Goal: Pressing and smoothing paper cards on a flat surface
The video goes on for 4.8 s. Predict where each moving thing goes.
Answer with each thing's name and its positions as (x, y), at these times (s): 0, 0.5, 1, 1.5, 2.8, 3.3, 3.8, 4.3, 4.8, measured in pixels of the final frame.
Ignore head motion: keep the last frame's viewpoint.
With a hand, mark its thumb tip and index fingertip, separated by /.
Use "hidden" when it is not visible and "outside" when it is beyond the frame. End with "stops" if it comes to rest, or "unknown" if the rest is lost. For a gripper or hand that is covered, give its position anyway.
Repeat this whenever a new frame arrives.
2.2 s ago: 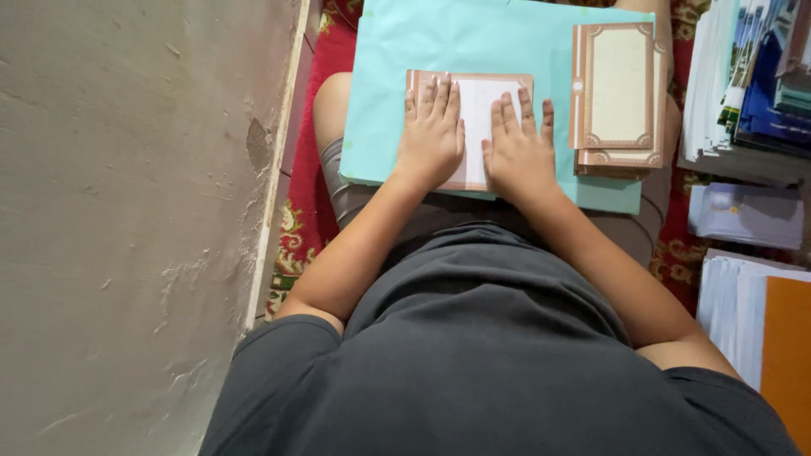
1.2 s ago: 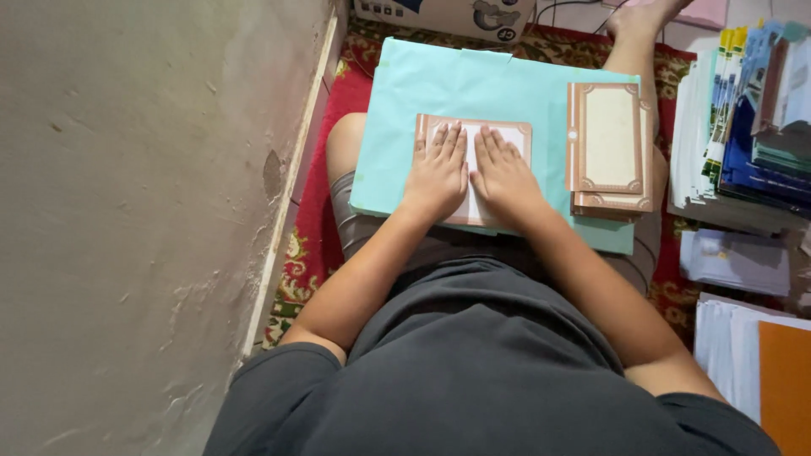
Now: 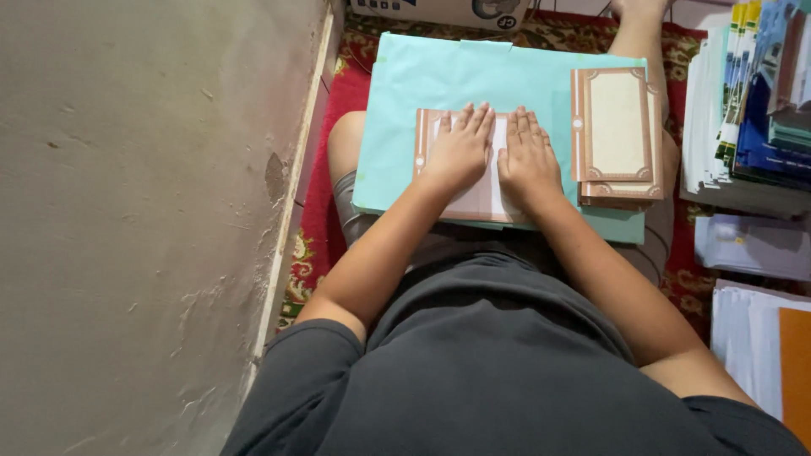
left hand: (489, 143)/(491, 113) (484, 195)/(488, 161) (494, 168)/(489, 132) (498, 132)/(492, 101) (490, 154)/(490, 121) (479, 172)/(481, 134) (478, 169)/(479, 132) (479, 170)/(480, 132) (487, 139)/(484, 107)
right hand: (502, 153)/(512, 115) (501, 149)/(512, 111) (503, 149)/(512, 111) (501, 143)/(513, 110) (502, 148)/(513, 111) (500, 148)/(513, 111) (490, 146)/(522, 110) (491, 156)/(527, 119) (497, 177)/(532, 139)

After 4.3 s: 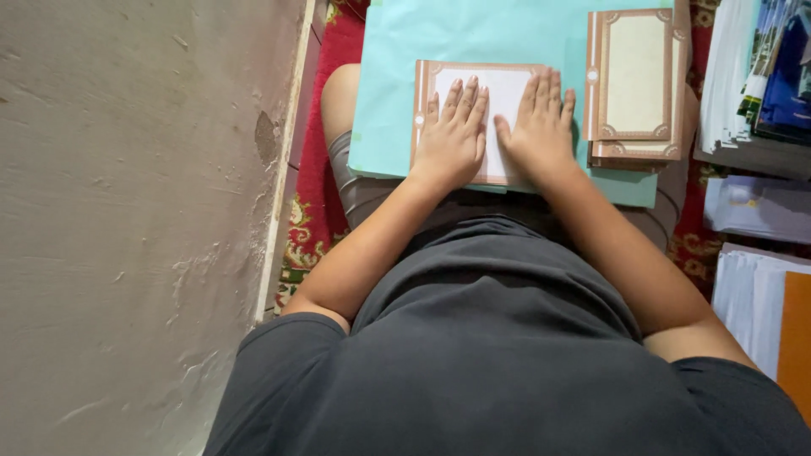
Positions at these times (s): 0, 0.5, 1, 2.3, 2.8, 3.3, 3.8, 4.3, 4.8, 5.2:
brown-bordered cream folding card: (630, 76) (630, 76) (630, 76) (627, 81) (576, 112) (569, 113) (510, 102) (454, 119) stops
left hand: (483, 130)/(485, 88) (492, 96)/(490, 60) (489, 98)/(489, 59) (486, 97)/(478, 57) (424, 103)/(416, 71) (441, 116)/(430, 75) (435, 99)/(429, 80) (450, 117)/(418, 70) (446, 124)/(426, 71) (432, 132)/(429, 71)
right hand: (496, 115)/(537, 73) (502, 139)/(541, 96) (507, 120)/(554, 82) (593, 101)/(644, 71) (729, 79)/(727, 35) (529, 149)/(579, 78) (513, 126)/(570, 65) (493, 121)/(507, 88) (447, 154)/(474, 102) (426, 156)/(462, 95)

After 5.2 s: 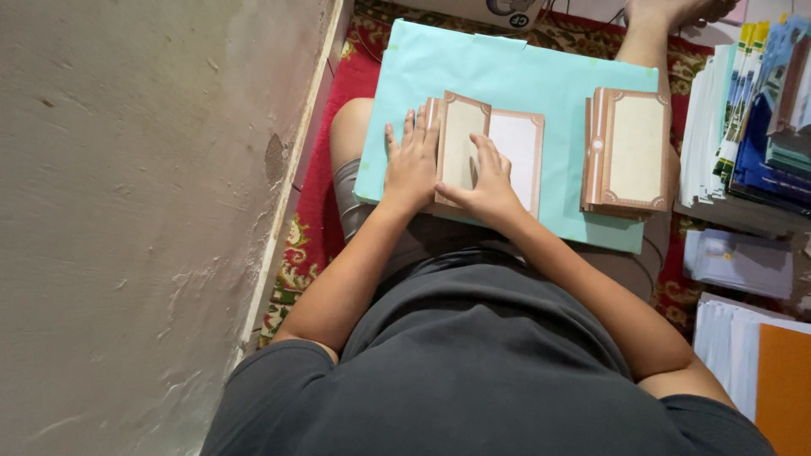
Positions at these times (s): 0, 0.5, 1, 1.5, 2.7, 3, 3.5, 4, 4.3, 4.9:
brown-bordered cream folding card: (461, 152) (461, 148) (479, 159) stops
left hand: (440, 167)/(441, 112) (443, 161)/(443, 117) (473, 170)/(446, 119) (471, 165)/(448, 123) (470, 165)/(447, 119) (488, 173)/(477, 137) (499, 167)/(494, 131) (498, 154)/(500, 119) (457, 160)/(454, 126) (462, 158)/(455, 122)
right hand: (434, 189)/(470, 136) (430, 178)/(440, 157) (486, 180)/(514, 166) (465, 164)/(480, 131) (487, 144)/(501, 108) (503, 159)/(515, 122) (504, 162)/(513, 123) (505, 161)/(514, 123) (496, 168)/(514, 134) (471, 188)/(482, 149)

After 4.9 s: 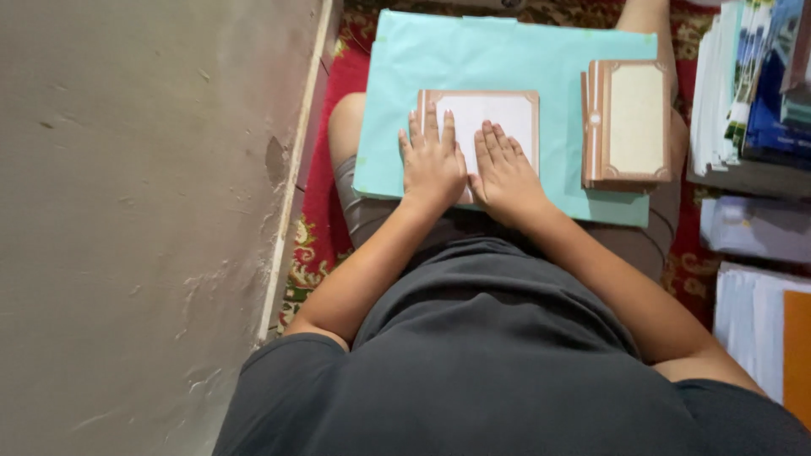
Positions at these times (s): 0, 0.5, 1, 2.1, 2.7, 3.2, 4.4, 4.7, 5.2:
stack of unfolded brown-bordered cards: hidden hidden hidden hidden hidden (481, 151) (495, 144) stops
left hand: (458, 147)/(449, 112) (461, 147)/(451, 114) (466, 150)/(452, 115) (494, 123)/(494, 88) (496, 128)/(494, 95) (462, 166)/(440, 128) (439, 135)/(430, 114) (442, 137)/(434, 121) (441, 141)/(429, 127)
right hand: (469, 176)/(478, 136) (470, 166)/(487, 123) (473, 147)/(487, 108) (504, 135)/(516, 98) (501, 134)/(517, 97) (510, 151)/(533, 115) (542, 152)/(554, 117) (540, 154)/(545, 144) (538, 151)/(544, 131)

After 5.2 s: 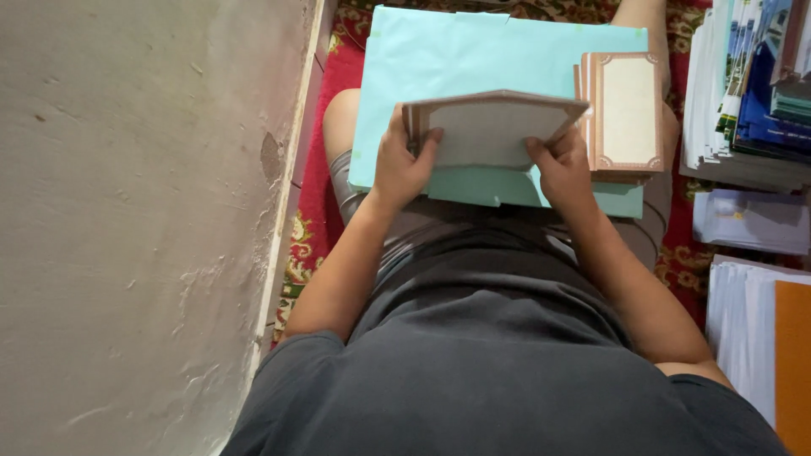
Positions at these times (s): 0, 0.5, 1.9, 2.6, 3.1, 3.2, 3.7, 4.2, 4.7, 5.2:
stack of unfolded brown-bordered cards: (489, 132) (480, 139) (477, 146) (467, 145) hidden hidden hidden hidden hidden hidden
brown-bordered cream folding card: (623, 111) (623, 111) (622, 112) (523, 110) (479, 135) (479, 137) (480, 140) (480, 141) (479, 140) (473, 143)
left hand: (435, 134)/(422, 120) (478, 152)/(482, 115) (471, 154)/(472, 120) (445, 128)/(438, 111) (451, 145)/(437, 107) (450, 146)/(438, 110) (447, 149)/(442, 111) (448, 152)/(442, 113) (457, 146)/(441, 110) (471, 143)/(452, 107)
right hand: (531, 143)/(537, 123) (519, 134)/(527, 109) (586, 143)/(644, 98) (536, 130)/(593, 73) (505, 134)/(510, 108) (523, 143)/(515, 122) (528, 162)/(549, 103) (523, 165)/(544, 104) (524, 172)/(541, 107) (489, 163)/(481, 124)

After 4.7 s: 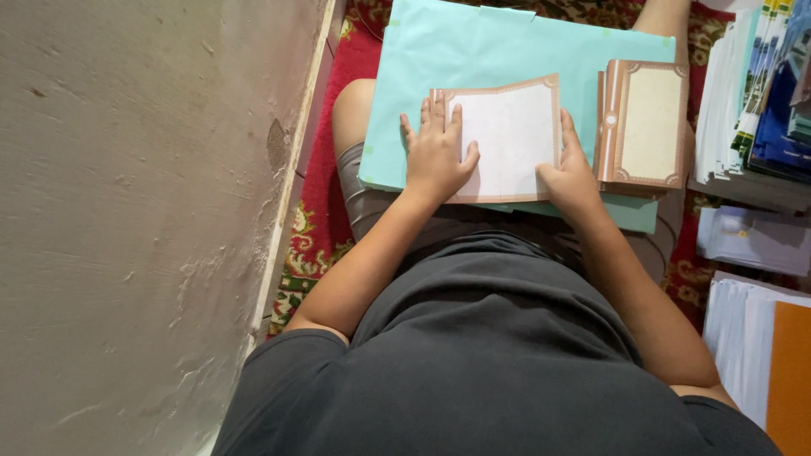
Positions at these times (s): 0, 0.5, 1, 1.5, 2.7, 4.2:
left hand: (473, 147)/(459, 108) (488, 144)/(471, 105) (481, 141)/(473, 105) (477, 140)/(470, 106) (508, 137)/(516, 104) (489, 157)/(488, 117)
right hand: (543, 178)/(565, 113) (505, 166)/(501, 125) (501, 146)/(493, 102) (496, 136)/(489, 98) (522, 142)/(536, 102) (503, 124)/(511, 89)

